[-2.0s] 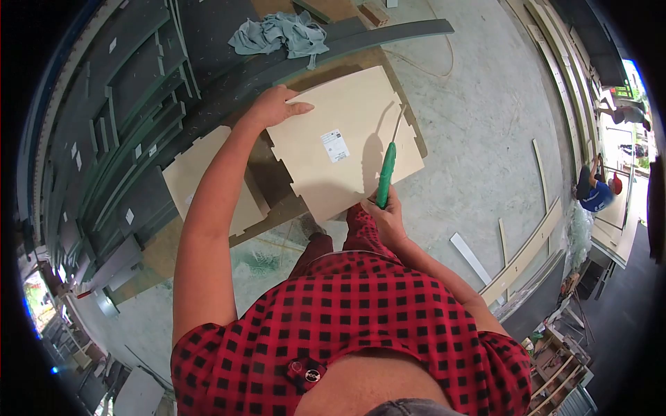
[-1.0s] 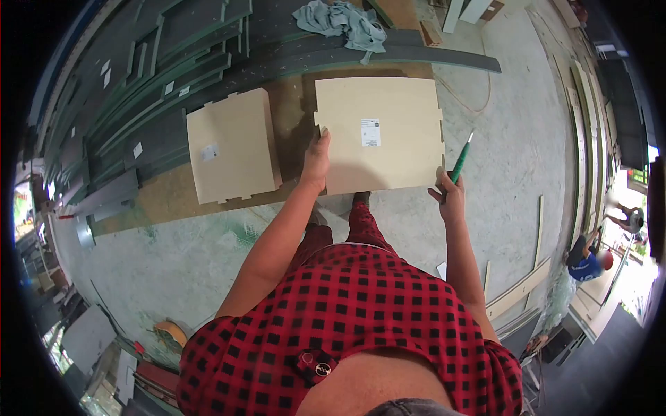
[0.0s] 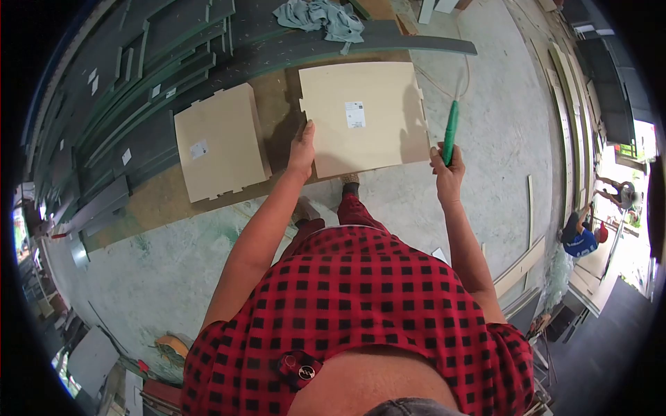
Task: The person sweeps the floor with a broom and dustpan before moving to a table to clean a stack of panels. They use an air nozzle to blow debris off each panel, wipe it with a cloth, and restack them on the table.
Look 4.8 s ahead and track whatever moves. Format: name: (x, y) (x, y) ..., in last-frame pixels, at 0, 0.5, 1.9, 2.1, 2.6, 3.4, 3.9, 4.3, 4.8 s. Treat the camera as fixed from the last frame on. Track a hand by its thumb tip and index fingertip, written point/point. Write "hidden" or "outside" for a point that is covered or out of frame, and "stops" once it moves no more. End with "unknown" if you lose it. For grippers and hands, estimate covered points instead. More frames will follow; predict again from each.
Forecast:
green air nozzle: (451, 130) (423, 148) (361, 157) (332, 143) (252, 138) (246, 146) (264, 141) (256, 115) (227, 88)
left hand: (311, 122)/(311, 123) (295, 143)/(293, 141) (197, 185)/(190, 184) (198, 187)/(196, 187) (192, 192)/(198, 191) (198, 194)/(189, 197) (196, 192)/(207, 190) (198, 189)/(208, 190) (211, 192)/(224, 190)
right hand: (434, 150)/(438, 146) (415, 170)/(415, 174) (359, 184)/(363, 184) (326, 177)/(333, 173) (251, 165)/(265, 158) (248, 172)/(258, 160) (263, 168)/(272, 164) (254, 145)/(267, 136) (237, 110)/(240, 93)

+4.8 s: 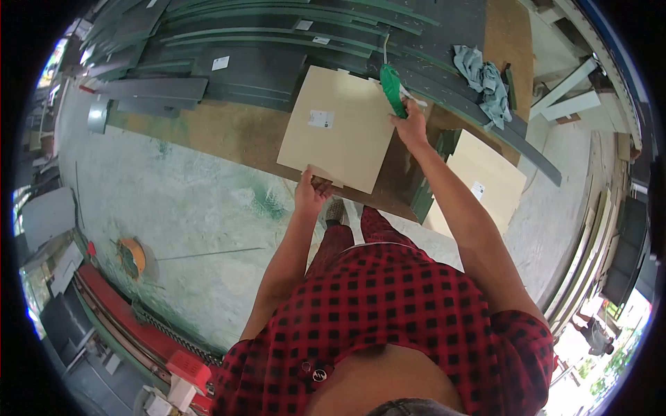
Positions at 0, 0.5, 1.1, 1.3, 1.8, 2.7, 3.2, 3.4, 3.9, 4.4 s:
green air nozzle: (392, 88) (386, 83) (393, 111) (398, 122) (356, 143) (394, 197) (377, 200) (338, 195) (312, 188) (362, 229)
beige notched panel with label: (337, 128) (337, 130) (331, 136) stops
left hand: (307, 167)/(316, 171) (310, 168)/(317, 171) (290, 167)/(295, 172) (285, 164)/(290, 171) (285, 166)/(289, 171) (294, 175)/(307, 178) stops
right hand: (390, 117)/(400, 103) (389, 107)/(398, 95) (391, 137)/(402, 127) (392, 147)/(404, 139) (360, 166)/(366, 164) (394, 218)/(397, 231) (379, 221)/(378, 228) (346, 218)/(347, 219) (321, 208)/(327, 210) (368, 247)/(373, 251)

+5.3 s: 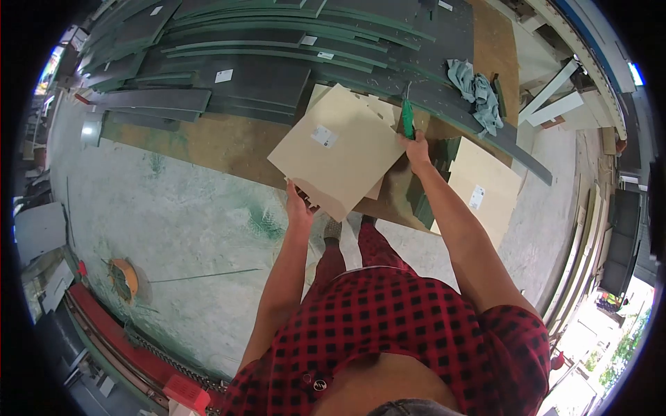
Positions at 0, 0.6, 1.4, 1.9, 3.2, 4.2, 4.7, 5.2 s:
green air nozzle: (408, 118) (406, 121) (520, 256) (532, 256) (519, 236) (541, 251) (463, 191) (391, 179)
beige notched panel with label: (337, 150) (335, 153) (452, 204) (484, 217) (484, 201) stops
left hand: (289, 179)/(303, 182) (280, 178)/(289, 175) (402, 175)/(399, 171) (460, 185)/(450, 187) (472, 186)/(452, 177) (415, 176)/(408, 177) (308, 178)/(301, 176) (302, 177)/(289, 167)
right hand: (398, 136)/(409, 135) (394, 149)/(405, 143) (493, 262)/(498, 267) (516, 263)/(517, 267) (509, 247)/(507, 248) (527, 258)/(527, 261) (453, 224)/(456, 219) (389, 198)/(392, 207)

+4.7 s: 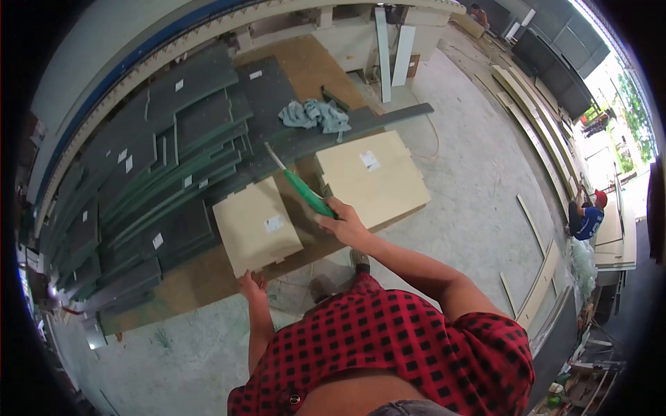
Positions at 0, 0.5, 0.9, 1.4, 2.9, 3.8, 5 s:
green air nozzle: (306, 193) (282, 225) (275, 215) (265, 225) (265, 263) (286, 267) (305, 206)
right hand: (319, 218)/(323, 213) (288, 240)/(296, 244) (280, 227)/(288, 232) (273, 237)/(281, 241) (275, 272)/(286, 272) (296, 276)/(306, 278) (303, 221)/(310, 217)

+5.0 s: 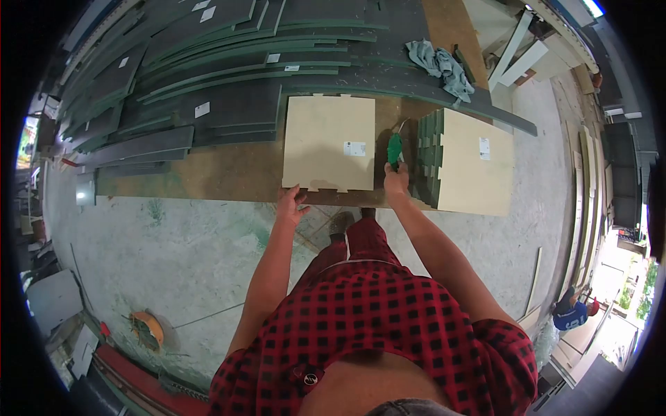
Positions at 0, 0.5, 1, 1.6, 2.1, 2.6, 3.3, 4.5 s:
beige notched panel with label: (329, 142) (329, 142) (326, 145) (313, 182) (315, 184) (296, 196) (471, 163) (481, 164)
left hand: (297, 184)/(295, 184) (325, 185)/(329, 186) (337, 184)/(337, 186) (299, 218)/(303, 228) (277, 219)/(294, 219) (250, 225)/(257, 217) (434, 130)/(432, 128) (460, 143)/(433, 131)
right hand: (387, 164)/(394, 162) (378, 151)/(390, 143) (347, 110)/(351, 92) (339, 148)/(346, 139) (335, 150)/(341, 146) (333, 170)/(345, 170) (523, 180)/(514, 189) (519, 177)/(523, 187)

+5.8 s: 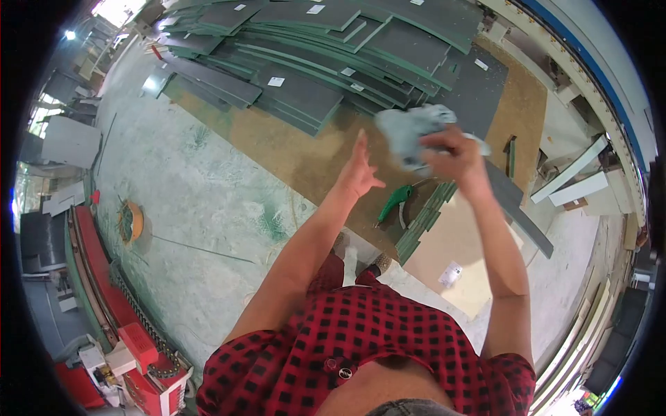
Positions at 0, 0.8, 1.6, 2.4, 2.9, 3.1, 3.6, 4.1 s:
gray-blue cloth: (418, 135) (300, 177) (287, 178) (460, 160) (363, 137) (338, 136) (420, 161) (357, 145)
left hand: (366, 138)/(362, 140) (291, 154)/(302, 153) (284, 160)/(300, 158) (234, 248)/(235, 252) (250, 246)/(252, 249) (243, 250)/(244, 254) (243, 248)/(243, 249) (272, 205)/(273, 199)
right hand: (424, 157)/(426, 144) (313, 168)/(304, 167) (278, 171)/(289, 157) (463, 146)/(474, 162) (349, 144)/(355, 134) (339, 137)/(349, 127) (401, 151)/(435, 147) (343, 159)/(340, 148)

